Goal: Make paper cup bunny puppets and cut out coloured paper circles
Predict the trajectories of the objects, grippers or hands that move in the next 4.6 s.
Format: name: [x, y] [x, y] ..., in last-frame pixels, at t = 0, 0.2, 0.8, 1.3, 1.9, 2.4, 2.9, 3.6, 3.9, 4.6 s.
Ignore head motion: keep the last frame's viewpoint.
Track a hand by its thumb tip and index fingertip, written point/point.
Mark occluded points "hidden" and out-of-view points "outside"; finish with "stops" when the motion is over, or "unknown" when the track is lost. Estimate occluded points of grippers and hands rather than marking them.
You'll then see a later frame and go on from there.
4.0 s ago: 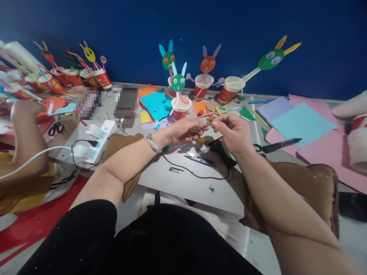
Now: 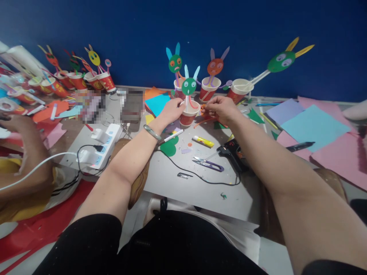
paper cup bunny puppet with green face and pale blue ears: [190, 105] [190, 105] [190, 105] [190, 104] [190, 105] [193, 108] [179, 102] stops
yellow glue stick: [203, 141] [203, 141] [203, 141] [203, 141] [203, 141] [202, 139] [218, 126] [225, 127] [224, 128] [234, 133]
small orange paper circle: [190, 144] [190, 144] [190, 144] [190, 144] [190, 144] [190, 144] hidden hidden hidden [217, 135]
left hand: [184, 104]/[180, 109] [184, 103]/[180, 109] [184, 104]/[180, 109] [184, 104]/[181, 108] [185, 102]/[182, 108] [195, 92]/[194, 94] [202, 131]/[200, 132] [187, 142]/[190, 143] [186, 143]/[189, 146] [217, 133]/[214, 134]
right hand: [197, 106]/[209, 103] [198, 107]/[206, 102] [198, 106]/[206, 103] [196, 107]/[207, 103] [208, 104]/[212, 100] [202, 144]/[204, 142] [214, 133]/[218, 134] [218, 132]/[226, 133] [218, 134]/[225, 134] [212, 137]/[220, 138]

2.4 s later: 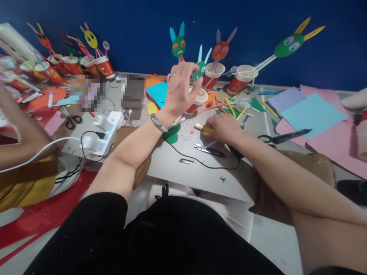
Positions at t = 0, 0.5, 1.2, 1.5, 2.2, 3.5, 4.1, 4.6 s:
paper cup bunny puppet with green face and pale blue ears: [197, 95] [182, 89] stops
yellow glue stick: [203, 128] [221, 114] [230, 114] [229, 115] [239, 118] [221, 135] [238, 122] [235, 125]
small orange paper circle: [192, 132] hidden hidden hidden [220, 122] [218, 122] [215, 115] [215, 118]
left hand: [200, 77]/[199, 79] [205, 118]/[203, 119] [189, 131]/[192, 132] [188, 131]/[191, 134] [220, 119]/[217, 120] [218, 122]/[217, 124] [211, 116]/[211, 118] [212, 118]/[213, 120]
right hand: [203, 133]/[206, 131] [216, 120]/[221, 122] [221, 119]/[228, 120] [221, 121]/[228, 120] [215, 123]/[223, 124] [215, 129]/[216, 131] [229, 121]/[231, 118] [224, 126]/[226, 120]

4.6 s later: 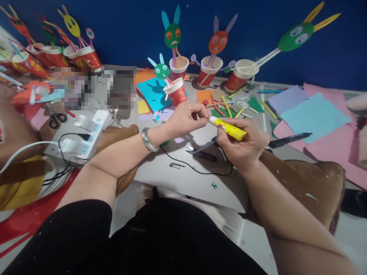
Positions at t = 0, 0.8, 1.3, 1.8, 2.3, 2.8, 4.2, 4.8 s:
yellow glue stick: [228, 128] [230, 129] [232, 126] [230, 125] [230, 125] [222, 128] [209, 120] [206, 123]
small orange paper circle: [208, 119] [209, 119] [209, 118] [208, 119] [207, 119] [205, 119] [181, 76] [190, 85]
left hand: [205, 120]/[206, 122] [203, 120]/[204, 122] [202, 120]/[203, 122] [203, 122]/[204, 121] [201, 122]/[204, 122] [201, 121]/[202, 121] [176, 79]/[174, 81] [187, 86]/[185, 88]
right hand: [216, 129]/[218, 122] [219, 128]/[221, 123] [219, 126]/[222, 120] [219, 124]/[221, 120] [217, 125]/[220, 120] [213, 127]/[214, 121] [204, 123]/[207, 121] [211, 101]/[214, 99]

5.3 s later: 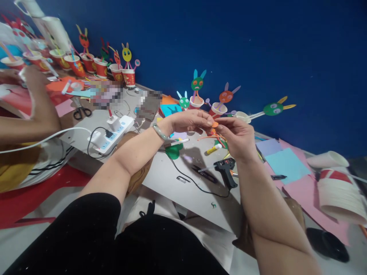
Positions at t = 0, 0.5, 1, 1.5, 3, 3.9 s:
paper cup bunny puppet with green face and pale blue ears: [187, 109] [187, 109] [187, 109] [191, 117] [216, 122] [215, 136]
left hand: [217, 126]/[210, 127] [214, 135]/[208, 132] [219, 118]/[208, 124] [194, 98]/[194, 105] [217, 117]/[215, 114] [223, 123]/[212, 125]
right hand: [212, 124]/[213, 121] [212, 131]/[212, 128] [211, 125]/[213, 126] [194, 123]/[195, 125] [217, 130]/[222, 133] [235, 131]/[236, 133]

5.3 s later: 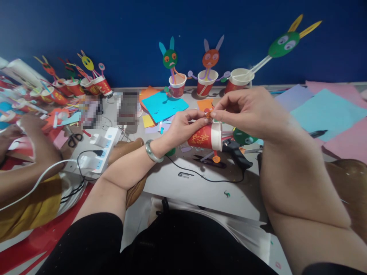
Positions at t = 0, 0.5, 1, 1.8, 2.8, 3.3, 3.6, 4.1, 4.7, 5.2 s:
paper cup bunny puppet with green face and pale blue ears: [214, 137] [215, 137] [214, 137] [212, 138] [205, 104] [204, 106] [203, 105] [206, 97] [196, 83] [184, 83]
small orange paper circle: [216, 159] [216, 159] [215, 157] [213, 159] hidden hidden hidden hidden [220, 87] [206, 80]
small orange paper circle: [209, 115] [208, 116] [207, 117] [206, 116] [187, 92] [185, 94] [184, 95] [183, 97] [171, 96] [166, 96]
left hand: [216, 119]/[209, 122] [216, 120]/[210, 122] [214, 118]/[209, 122] [214, 121]/[209, 121] [192, 96]/[191, 96] [191, 93]/[187, 97] [190, 92]/[187, 96] [206, 121]/[203, 102] [201, 105]/[195, 91] [193, 98]/[183, 89]
right hand: [209, 113]/[215, 117] [204, 118]/[214, 118] [202, 116]/[212, 118] [201, 116]/[211, 116] [202, 114]/[213, 124] [209, 117]/[214, 122] [202, 114]/[212, 123] [206, 111]/[210, 117] [260, 68]/[274, 68] [260, 69]/[262, 76]

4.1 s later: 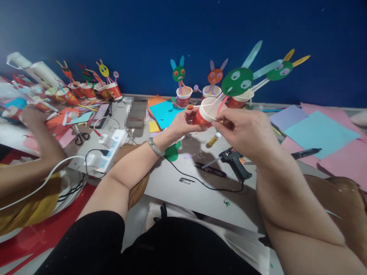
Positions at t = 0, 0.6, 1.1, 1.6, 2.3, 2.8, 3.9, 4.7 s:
paper cup bunny puppet with green face and pale blue ears: [211, 109] [203, 97] [191, 95] [205, 105] [269, 62] [304, 58] [290, 96] [280, 93]
small orange paper circle: hidden [224, 102] [212, 95] hidden hidden hidden hidden hidden
small orange paper circle: [190, 108] [179, 105] [174, 105] [183, 110] [234, 69] [270, 61] hidden hidden
left hand: [210, 131]/[207, 114] [206, 116]/[201, 103] [199, 109]/[189, 101] [206, 121]/[199, 107] [202, 132]/[207, 117] [198, 135]/[203, 124] [198, 135]/[203, 128] [198, 136]/[203, 128]
right hand: [211, 121]/[213, 127] [259, 91]/[271, 92] [260, 91]/[261, 97] [208, 120]/[204, 111] [263, 92]/[265, 82] [296, 81]/[299, 77] [291, 106]/[296, 103] [282, 104]/[284, 101]

